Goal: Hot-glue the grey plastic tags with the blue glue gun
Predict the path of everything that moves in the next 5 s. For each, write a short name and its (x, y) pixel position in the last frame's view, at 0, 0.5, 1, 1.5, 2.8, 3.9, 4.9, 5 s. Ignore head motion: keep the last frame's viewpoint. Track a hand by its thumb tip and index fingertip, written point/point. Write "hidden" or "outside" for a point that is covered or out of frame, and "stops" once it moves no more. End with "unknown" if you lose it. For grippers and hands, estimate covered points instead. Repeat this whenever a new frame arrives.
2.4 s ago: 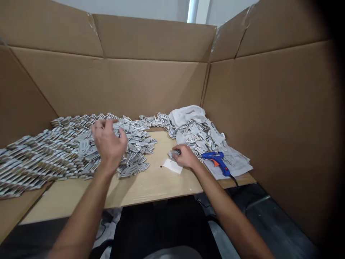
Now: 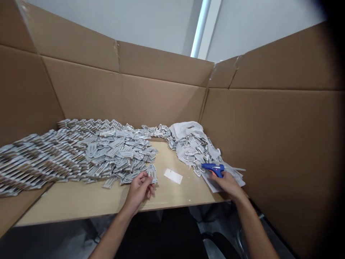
blue hot glue gun: (215, 169) (191, 150) (200, 174) (195, 175) (194, 168) (191, 172) (193, 170) (197, 168)
grey fish-shaped tag: (152, 173) (147, 173) (155, 177) (156, 178) (158, 176) (160, 178) stops
left hand: (156, 175)/(149, 180) (153, 175)/(148, 177) (160, 180)/(153, 185) (160, 181)/(154, 186) (163, 180)/(156, 184) stops
right hand: (207, 174)/(215, 177) (184, 155)/(185, 161) (194, 176)/(193, 184) (189, 177)/(190, 186) (193, 167)/(188, 176) (190, 170)/(187, 184) (190, 173)/(186, 175) (194, 168)/(189, 174)

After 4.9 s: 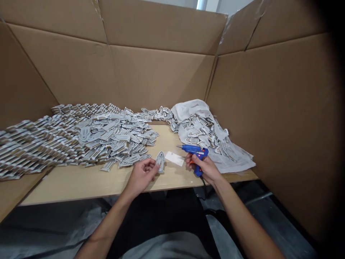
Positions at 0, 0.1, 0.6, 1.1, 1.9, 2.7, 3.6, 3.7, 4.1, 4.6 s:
blue hot glue gun: (196, 152) (200, 150) (198, 155) (194, 156) (192, 160) (196, 161) (193, 162) (193, 162) (201, 160) (203, 157)
right hand: (192, 155)/(188, 158) (197, 150)/(192, 156) (192, 152)/(191, 163) (188, 157)/(188, 166) (184, 165)/(189, 171) (183, 166)/(183, 166) (183, 168)/(188, 173) (183, 168)/(188, 173) (194, 166)/(199, 175) (200, 163)/(203, 172)

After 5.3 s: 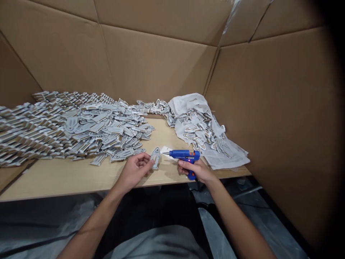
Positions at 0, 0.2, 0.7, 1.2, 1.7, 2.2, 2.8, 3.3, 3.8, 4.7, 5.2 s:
blue hot glue gun: (186, 156) (186, 155) (183, 155) (191, 147) (181, 151) (211, 141) (213, 144) (210, 144) (215, 142) (225, 138) (230, 139)
right hand: (178, 163)/(180, 168) (178, 161)/(180, 166) (176, 161)/(178, 167) (187, 151)/(187, 153) (178, 156)/(178, 159) (208, 147)/(206, 145) (213, 151)/(208, 145) (210, 149)/(206, 143) unknown

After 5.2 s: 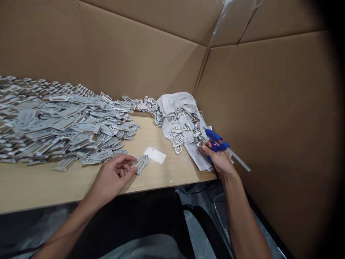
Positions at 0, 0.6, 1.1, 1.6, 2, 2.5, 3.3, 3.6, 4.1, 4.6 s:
blue hot glue gun: (217, 141) (194, 160) (190, 173) (183, 179) (184, 172) (177, 171) (174, 168) (174, 173) (176, 174) (198, 157)
grey fish-shaped tag: (141, 165) (123, 171) stops
thin pale strand: hidden hidden (156, 184) (155, 188) (155, 187) (154, 187) (153, 181) (151, 180) (153, 189) (129, 187)
left hand: (138, 167)/(136, 162) (159, 188)/(159, 173) (153, 186)/(154, 188) (151, 187)/(153, 190) (153, 186)/(156, 197) (151, 186)/(153, 193) (150, 179)/(153, 188) (150, 180)/(151, 189) (147, 188)/(146, 204) (132, 180)/(127, 203)
right hand: (202, 145)/(210, 148) (167, 173)/(181, 173) (161, 186)/(164, 178) (158, 190)/(163, 182) (161, 181)/(162, 188) (158, 184)/(158, 188) (155, 174)/(157, 185) (152, 178)/(157, 184) (156, 181)/(157, 193) (187, 165)/(189, 177)

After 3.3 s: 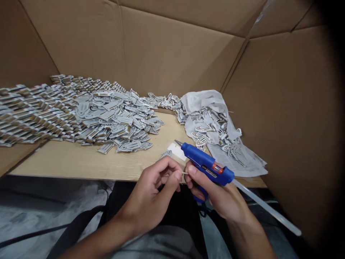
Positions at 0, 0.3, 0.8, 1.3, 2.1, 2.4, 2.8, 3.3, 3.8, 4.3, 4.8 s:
blue hot glue gun: (206, 165) (205, 169) (212, 170) (241, 157) (222, 179) (218, 180) (211, 180) (205, 173) (230, 168) (220, 180) (218, 182)
thin pale strand: (184, 173) (182, 173) (187, 180) (169, 174) (186, 178) (184, 183) (183, 183) (186, 185) (189, 189) (186, 180) (185, 178)
left hand: (184, 171)/(184, 179) (182, 172)/(180, 181) (184, 178)/(180, 193) (172, 168)/(168, 187) (185, 177)/(180, 193) (184, 180)/(176, 194) (187, 181)/(177, 192) (190, 184)/(183, 197) (191, 187)/(186, 202) (185, 175)/(182, 192) (188, 177)/(182, 192)
right hand: (188, 168)/(187, 179) (183, 170)/(185, 178) (191, 174)/(190, 185) (227, 163)/(227, 176) (190, 179)/(186, 177) (188, 183)/(189, 184) (184, 183)/(186, 182) (189, 177)/(188, 185) (208, 169)/(203, 177) (188, 182)/(186, 183) (183, 182)/(187, 180)

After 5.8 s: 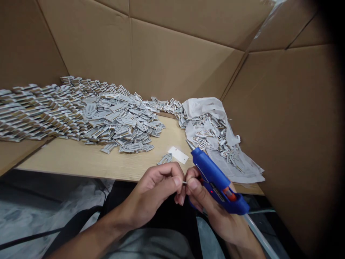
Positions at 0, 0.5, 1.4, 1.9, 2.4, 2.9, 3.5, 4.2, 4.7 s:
blue hot glue gun: (218, 182) (217, 182) (221, 186) (224, 184) (225, 186) (214, 189) (209, 193) (216, 185) (208, 182)
thin pale strand: (185, 183) (189, 183) (188, 190) (187, 179) (185, 178) (184, 182) (184, 181) (183, 173) (185, 182)
left hand: (185, 178)/(179, 194) (188, 186)/(187, 194) (186, 192)/(185, 197) (185, 183)/(184, 184) (180, 182)/(187, 181) (177, 186)/(188, 185) (179, 188)/(187, 190) (175, 178)/(183, 177) (187, 176)/(180, 174)
right hand: (188, 180)/(187, 190) (187, 180)/(186, 182) (190, 184)/(190, 195) (190, 180)/(189, 185) (188, 180)/(186, 179) (187, 182)/(187, 185) (184, 190)/(188, 190) (189, 178)/(192, 186) (184, 178)/(187, 185)

